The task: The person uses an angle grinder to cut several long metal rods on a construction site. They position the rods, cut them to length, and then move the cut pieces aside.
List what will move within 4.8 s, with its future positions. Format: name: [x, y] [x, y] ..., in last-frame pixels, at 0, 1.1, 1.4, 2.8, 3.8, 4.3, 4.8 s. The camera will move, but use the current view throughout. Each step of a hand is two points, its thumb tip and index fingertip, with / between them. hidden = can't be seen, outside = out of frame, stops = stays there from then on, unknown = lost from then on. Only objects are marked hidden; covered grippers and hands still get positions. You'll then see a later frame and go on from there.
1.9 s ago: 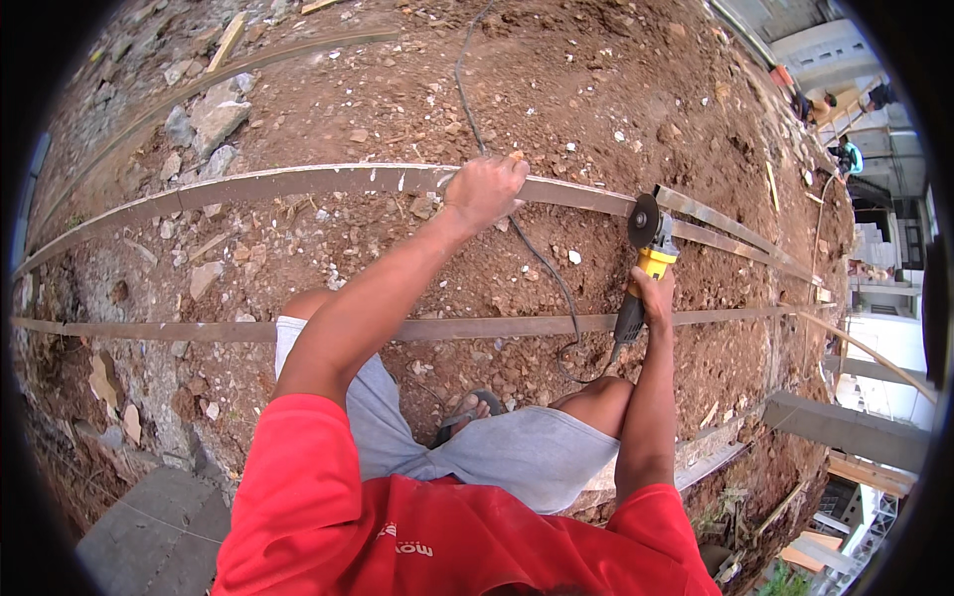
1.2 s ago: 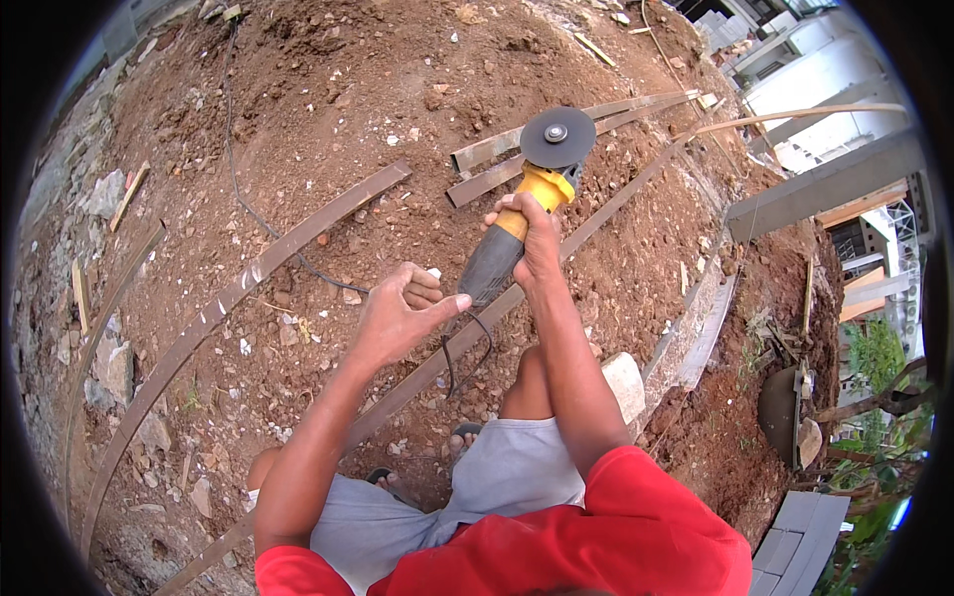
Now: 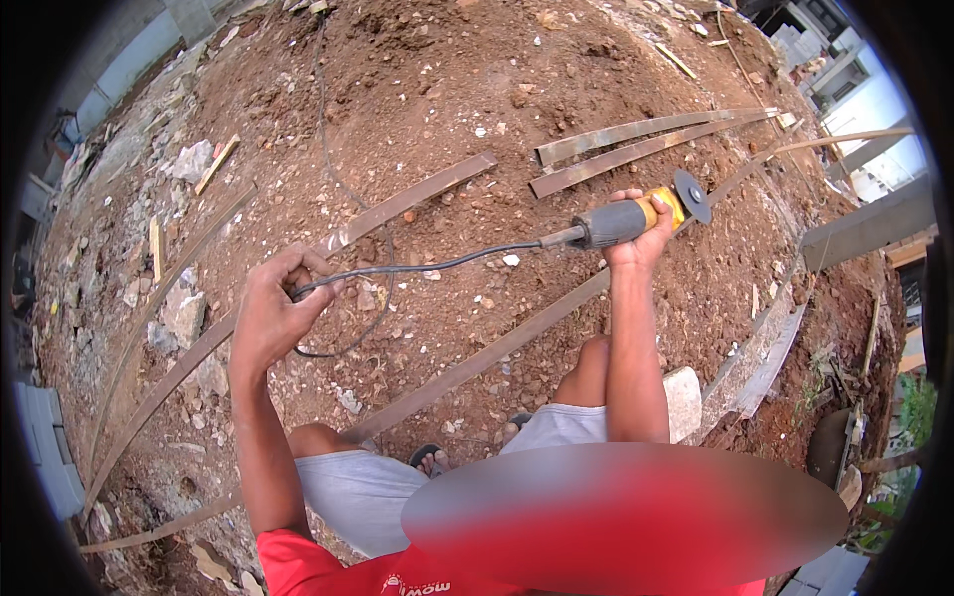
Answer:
yellow and gray corded angle grinder: [644, 213] [605, 204] [592, 197] [608, 183] [621, 193] [624, 196] [641, 202]
paint-stained brown metal tube: [186, 365] [186, 365] [226, 332] [150, 414] [145, 394] stops
left hand: [331, 297]/[321, 288] [319, 277]/[305, 239] [312, 271]/[303, 250] [229, 342]/[208, 328] [435, 321]/[414, 321] [455, 348]/[451, 325] [278, 245]/[273, 237]
right hand: [653, 198]/[639, 192] [610, 188]/[603, 186] [599, 179]/[593, 177] [609, 165]/[603, 163] [641, 181]/[616, 170] [647, 186]/[622, 173] [657, 190]/[639, 177]

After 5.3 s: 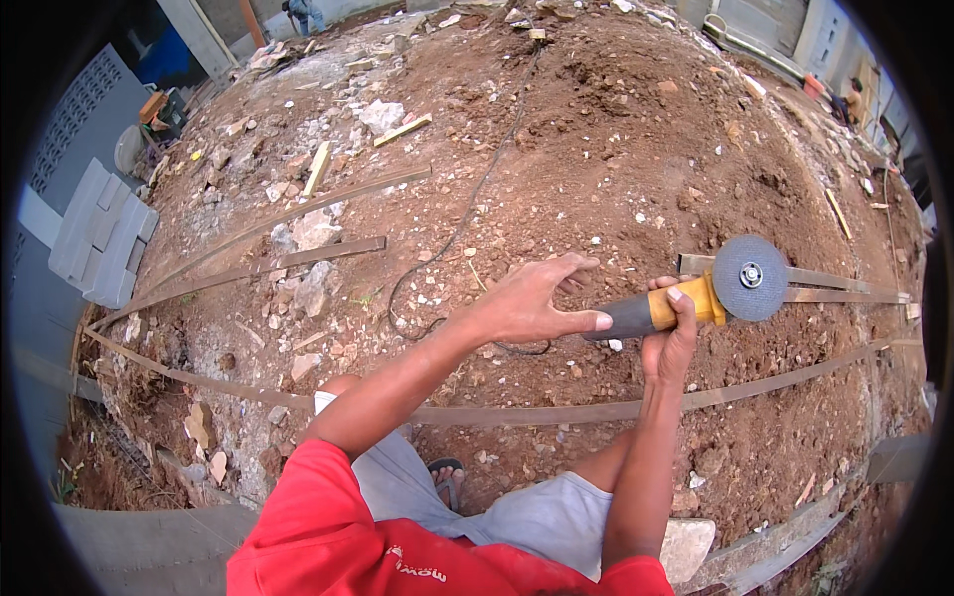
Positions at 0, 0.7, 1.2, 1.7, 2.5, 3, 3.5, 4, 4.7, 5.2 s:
yellow and gray corded angle grinder: [674, 304] [513, 242] [456, 248] [461, 261] stops
paint-stained brown metal tube: [231, 276] [231, 276] [231, 276] [231, 276] [231, 276] [231, 276] [231, 276] [231, 276] [228, 294] [197, 329]
very long brown metal tube: [529, 416] [529, 416] [529, 416] [567, 426] [567, 460] [552, 446] [559, 436] [541, 425] [541, 429] [533, 428]
left hand: [590, 317]/[583, 260] [507, 287]/[490, 269] [453, 281]/[431, 256] [372, 399]/[383, 366] [374, 452]/[363, 431] [382, 455]/[381, 442] [391, 448]/[393, 428] [397, 409]/[389, 401] [270, 291]/[282, 280] [194, 340]/[209, 323]
right hand: [675, 293]/[681, 279] [562, 339]/[576, 320] [597, 348]/[610, 331] [669, 393]/[681, 392] [663, 417]/[658, 432] [670, 421]/[663, 418] [654, 402]/[652, 409] [651, 399]/[650, 410] stops

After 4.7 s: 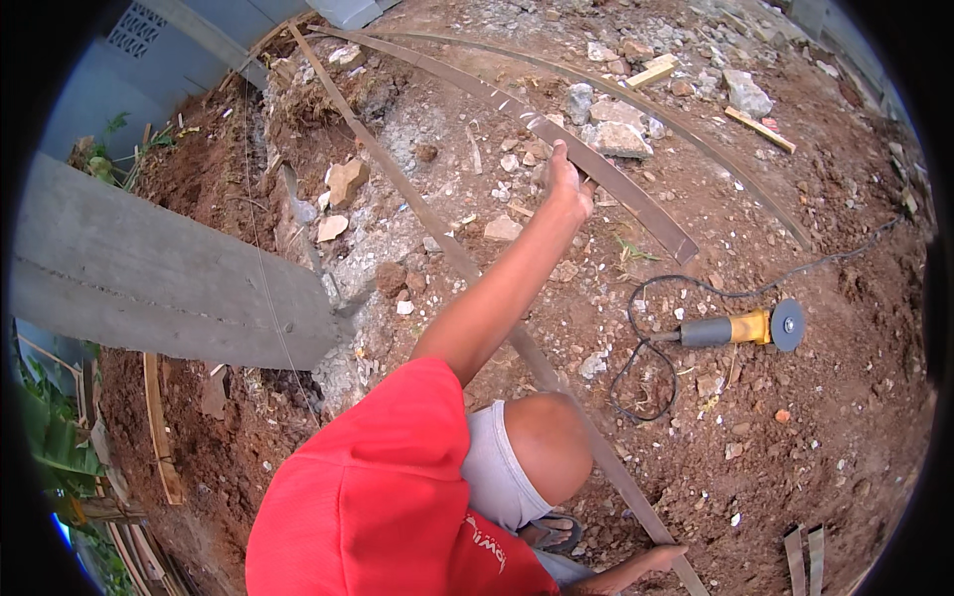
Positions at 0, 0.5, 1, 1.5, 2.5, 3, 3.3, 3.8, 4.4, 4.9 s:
paint-stained brown metal tube: [504, 103] [447, 115] [401, 109] [442, 119] [465, 125] [479, 133] [469, 133] [468, 137] [463, 135] [480, 144]
very long brown metal tube: [601, 447] [597, 439] [598, 447] [598, 437] [584, 408] [584, 409] [581, 410] [586, 418] [590, 417] [608, 431]
left hand: [557, 145]/[578, 146] [434, 126]/[479, 129] [394, 96]/[402, 107] [440, 141]/[494, 125] [547, 185]/[571, 196] [565, 188]/[573, 197] [538, 165]/[550, 177] [523, 145]/[519, 180] [525, 148]/[522, 185] [524, 149]/[526, 184]
right hand: [689, 544]/[669, 552] [684, 541]/[670, 550] [687, 540]/[668, 546] [684, 539]/[668, 547] [685, 516]/[664, 528] [683, 517]/[662, 528] [682, 525]/[662, 536] [684, 535]/[663, 547] [685, 539]/[662, 554] [690, 533]/[667, 548]

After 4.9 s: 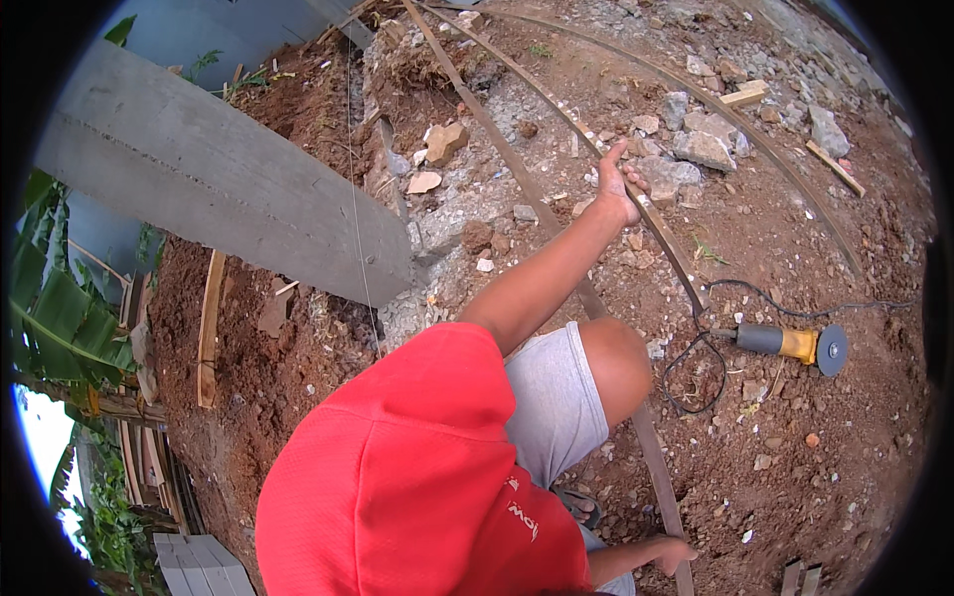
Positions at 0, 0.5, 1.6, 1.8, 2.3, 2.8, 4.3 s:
paint-stained brown metal tube: [578, 128] [563, 138] [575, 137] [586, 125] [585, 134] [598, 137] [621, 125]
very long brown metal tube: [645, 429] [651, 449] [669, 452] [677, 449] [677, 446] stops
left hand: [618, 139]/[616, 169] [617, 145]/[614, 174] [639, 161]/[637, 179] [657, 155]/[656, 174] [660, 162]/[661, 177] [675, 170]/[676, 184] [741, 216]/[720, 226]
right hand: [697, 549]/[671, 561] [699, 549]/[673, 561] [709, 543]/[681, 556] [710, 545]/[682, 557] [711, 544]/[684, 557] [712, 540]/[687, 554] [724, 512]/[711, 534]

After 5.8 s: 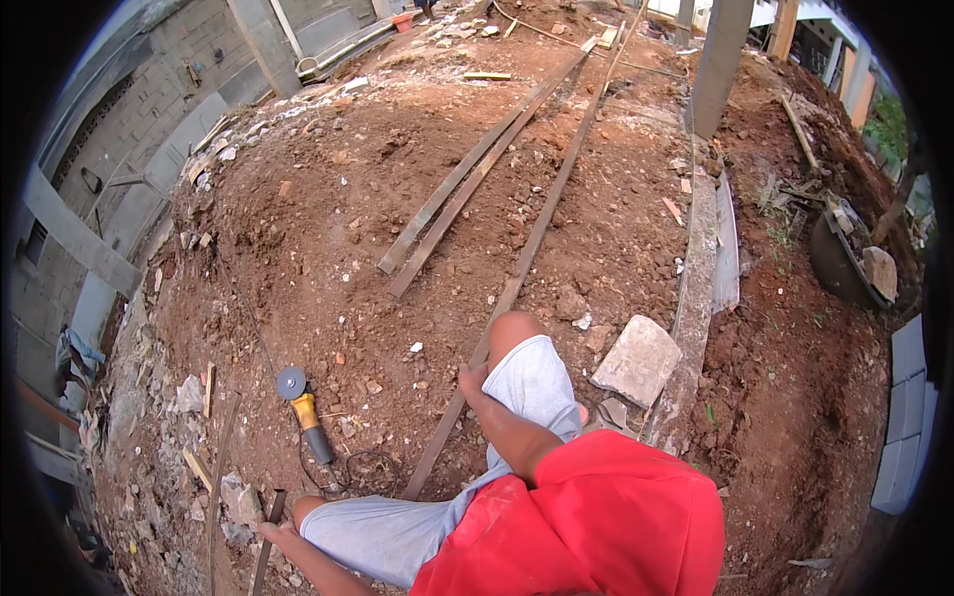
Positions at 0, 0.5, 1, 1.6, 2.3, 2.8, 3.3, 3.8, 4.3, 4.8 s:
paint-stained brown metal tube: [259, 574] [264, 566] [265, 565] [264, 568] outside outside outside stops
very long brown metal tube: [452, 414] [451, 417] [452, 417] [451, 420] [447, 437] [447, 419] stops
left hand: [254, 509]/[261, 506] [257, 506]/[263, 503] [257, 505]/[263, 501] [256, 505]/[264, 502] [274, 482]/[286, 489] [271, 499]/[281, 497] outside [519, 575]/[521, 577] outside outside
right hand: [459, 364]/[496, 356] [460, 364]/[499, 358] [462, 364]/[500, 356] [460, 365]/[500, 358] [474, 351]/[486, 353] [483, 367]/[475, 358] [495, 360]/[488, 352] [489, 367]/[483, 357] [484, 368]/[478, 357] [476, 367]/[472, 355]

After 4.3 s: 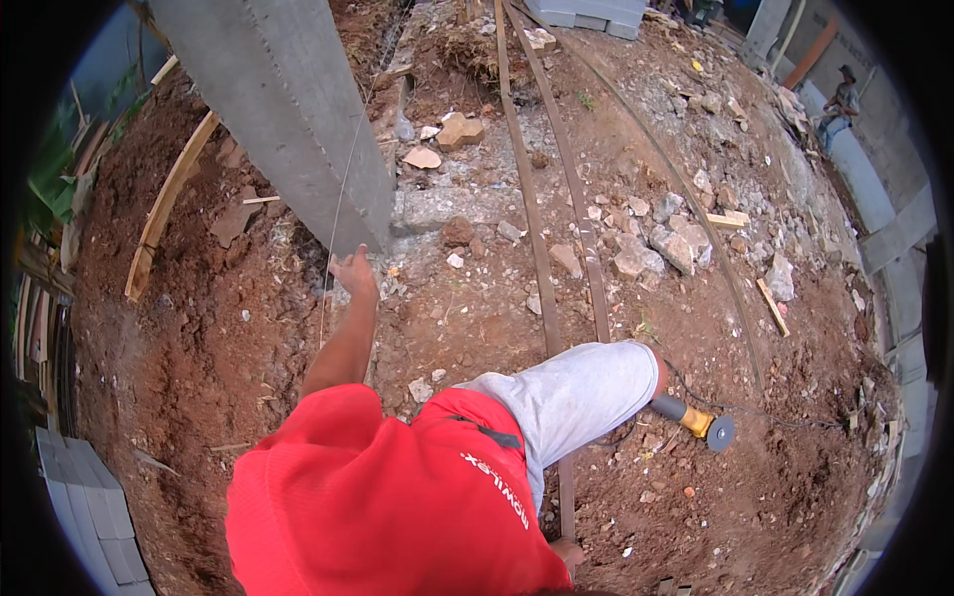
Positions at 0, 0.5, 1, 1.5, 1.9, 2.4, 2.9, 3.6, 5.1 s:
paint-stained brown metal tube: [575, 186] [575, 186] [575, 186] [575, 186] [575, 186] [575, 186] [678, 274] [652, 268] hidden
very long brown metal tube: [566, 477] [573, 479] [577, 474] [576, 474] [579, 478] [572, 483] [551, 463] [552, 485] [589, 592]
left hand: [369, 246]/[351, 248] [369, 215]/[372, 223] [362, 225]/[364, 232] [358, 227]/[365, 231] [354, 224]/[357, 223] [413, 213]/[421, 216] [605, 295]/[609, 289] [587, 306]/[599, 298] outside/[764, 591]
right hand: [565, 542]/[574, 545] [573, 538]/[581, 543] [587, 517]/[590, 524] [592, 516]/[592, 524] [592, 525]/[590, 533] [585, 550]/[577, 556] [576, 559]/[559, 558] [569, 552]/[551, 559] [594, 549]/[589, 535]

